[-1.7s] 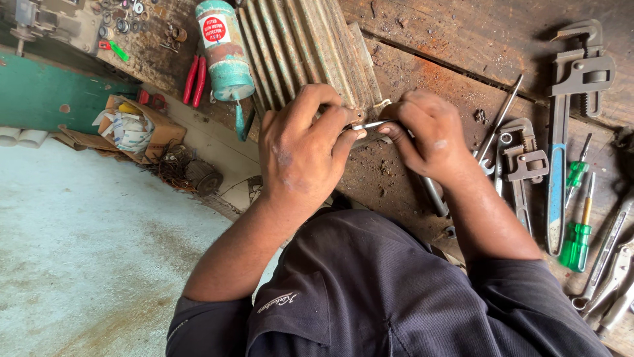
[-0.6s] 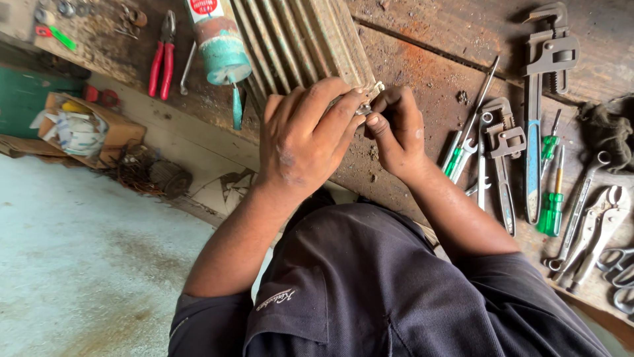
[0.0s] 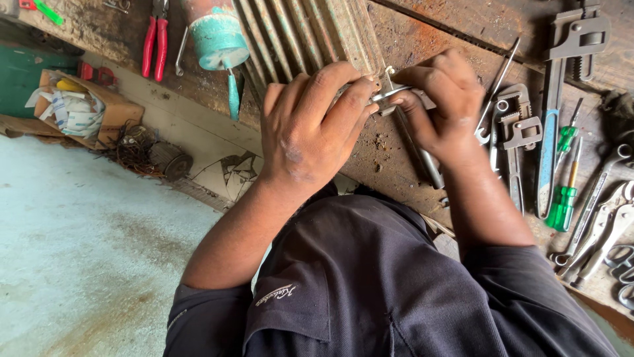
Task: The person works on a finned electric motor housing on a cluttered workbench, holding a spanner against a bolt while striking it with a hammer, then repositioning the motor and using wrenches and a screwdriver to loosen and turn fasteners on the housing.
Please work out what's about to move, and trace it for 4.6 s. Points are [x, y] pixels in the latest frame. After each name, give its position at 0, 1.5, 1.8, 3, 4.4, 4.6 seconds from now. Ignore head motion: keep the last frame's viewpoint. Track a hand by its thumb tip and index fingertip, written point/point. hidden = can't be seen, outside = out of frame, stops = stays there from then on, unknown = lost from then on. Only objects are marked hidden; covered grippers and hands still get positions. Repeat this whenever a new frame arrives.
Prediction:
small silver spanner: [396, 92] [430, 81] [437, 69] [325, 123] [434, 113] [416, 93]
left hand: [368, 105]/[368, 84] [379, 97]/[382, 91] [386, 98]/[380, 90] [246, 147]/[224, 137] [259, 150]/[248, 141] [293, 148]/[283, 129]
right hand: [387, 90]/[402, 79] [434, 83]/[443, 72] [460, 51]/[465, 53] [292, 157]/[286, 128] [502, 106]/[473, 104] [464, 81]/[438, 80]

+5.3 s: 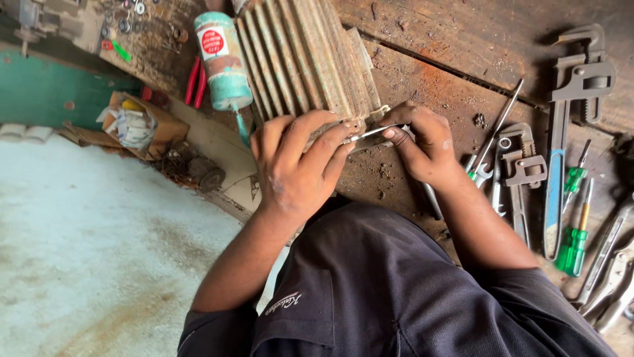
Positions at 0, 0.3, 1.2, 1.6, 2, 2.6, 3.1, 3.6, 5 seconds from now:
small silver spanner: [378, 130] [380, 131] [385, 127] [397, 126] [408, 123] [370, 135] [333, 146] [452, 164] [382, 121]
left hand: [348, 144]/[346, 128] [346, 146]/[337, 141] [353, 139]/[340, 135] [346, 151]/[333, 131] [287, 160]/[223, 115] [305, 167]/[256, 111] [279, 168]/[257, 110] [266, 164]/[245, 108] [346, 143]/[348, 131]
right hand: [385, 131]/[387, 125] [387, 130]/[389, 126] [393, 133]/[396, 123] [409, 138]/[407, 125] [437, 120]/[429, 117] [356, 163]/[347, 158] [302, 180]/[303, 168] [452, 162]/[458, 168] [392, 125]/[387, 119]

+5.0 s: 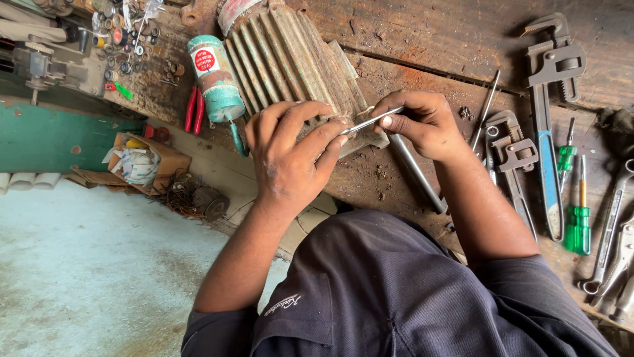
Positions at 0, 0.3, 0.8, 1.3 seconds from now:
right hand: [384, 123]/[377, 118] [369, 127]/[367, 120] [372, 124]/[376, 111] [401, 119]/[396, 111]

